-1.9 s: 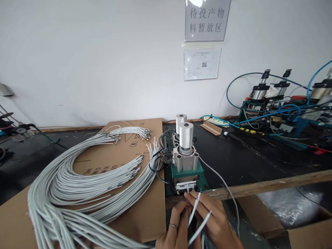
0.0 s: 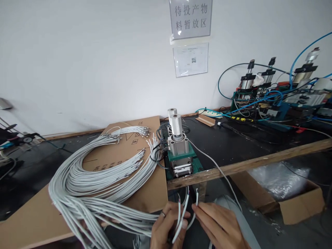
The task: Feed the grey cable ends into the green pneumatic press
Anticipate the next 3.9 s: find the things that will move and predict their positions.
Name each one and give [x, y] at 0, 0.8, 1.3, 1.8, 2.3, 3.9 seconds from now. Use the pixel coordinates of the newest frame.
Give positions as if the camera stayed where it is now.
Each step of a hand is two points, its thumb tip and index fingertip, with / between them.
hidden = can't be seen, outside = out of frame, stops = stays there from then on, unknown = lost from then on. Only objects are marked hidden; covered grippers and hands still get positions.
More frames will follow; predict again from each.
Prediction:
bunch of grey cables: [184, 214] [181, 220] [176, 221] [176, 219] [176, 223] [172, 217]
left hand: [185, 222]/[189, 219] [187, 210]/[189, 219] [190, 216]/[190, 223] [185, 215]/[185, 224] [185, 220]/[186, 228] [183, 210]/[179, 222]
right hand: [206, 237]/[193, 209] [196, 217]/[192, 225] [191, 222]/[193, 242] [189, 217]/[191, 232] [188, 220]/[191, 237] [183, 212]/[183, 226]

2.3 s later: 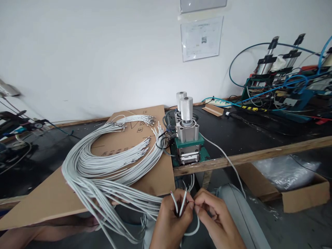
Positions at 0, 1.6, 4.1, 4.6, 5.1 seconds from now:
bunch of grey cables: [183, 205] [179, 200] [194, 185] [191, 182] [190, 179]
left hand: [191, 204]/[193, 210] [190, 194]/[185, 205] [186, 184]/[191, 178] [188, 180]/[193, 178] [187, 179]/[193, 175]
right hand: [195, 203]/[198, 219] [190, 196]/[189, 209] [198, 173]/[189, 167] [197, 169]/[189, 164] [198, 169]/[190, 163]

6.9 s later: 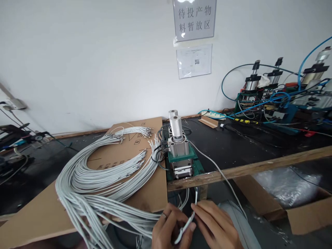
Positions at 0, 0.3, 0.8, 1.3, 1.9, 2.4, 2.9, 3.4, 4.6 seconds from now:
bunch of grey cables: [187, 224] [182, 207] [178, 217] [174, 220] [175, 219] [166, 220] [167, 216] [169, 219] [172, 217]
right hand: [204, 216]/[192, 208] [205, 221]/[192, 211] [185, 201]/[183, 211] [185, 223]/[188, 234] [182, 220]/[191, 241] [179, 219]/[181, 241] [178, 217]/[182, 236] [178, 219]/[184, 235] [180, 212]/[185, 228]

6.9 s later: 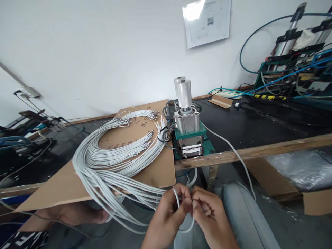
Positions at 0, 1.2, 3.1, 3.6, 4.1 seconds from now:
bunch of grey cables: [178, 202] [179, 207] [183, 201] [173, 195] [177, 194]
right hand: [190, 199]/[198, 217] [190, 200]/[197, 217] [189, 181]/[188, 192] [189, 196]/[192, 209] [190, 199]/[192, 214]

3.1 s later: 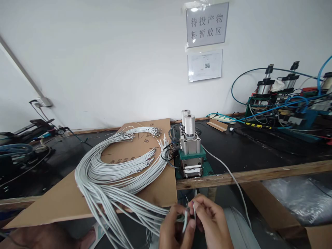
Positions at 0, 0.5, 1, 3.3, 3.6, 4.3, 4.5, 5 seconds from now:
bunch of grey cables: [186, 220] [177, 213] [180, 212] [192, 194] [191, 192] [191, 192] [191, 192] [191, 208]
right hand: [192, 199]/[190, 212] [192, 214]/[194, 229] [192, 219]/[194, 234] [203, 186]/[192, 178] [201, 186]/[192, 177] [201, 182]/[191, 176] [201, 182]/[192, 177] [207, 205]/[195, 194]

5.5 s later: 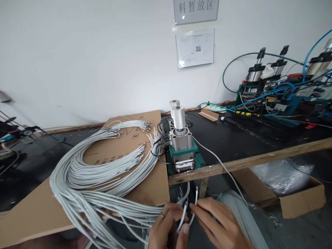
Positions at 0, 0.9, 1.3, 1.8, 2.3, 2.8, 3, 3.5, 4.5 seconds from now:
bunch of grey cables: [185, 216] [186, 205] [184, 204] [179, 213] [186, 210] [187, 211] [189, 210] stops
left hand: [184, 223]/[187, 225] [183, 212]/[191, 215] [180, 204]/[186, 205] [178, 206]/[183, 213] [182, 208]/[185, 215] [186, 204]/[186, 214] [187, 204]/[188, 215] [190, 213]/[191, 223] [190, 212]/[189, 222]
right hand: [204, 218]/[189, 209] [185, 195]/[185, 201] [185, 200]/[185, 210] [185, 206]/[185, 219] [189, 207]/[190, 221] [188, 208]/[188, 218] [191, 207]/[190, 218] [194, 203]/[195, 214] [191, 204]/[190, 211]

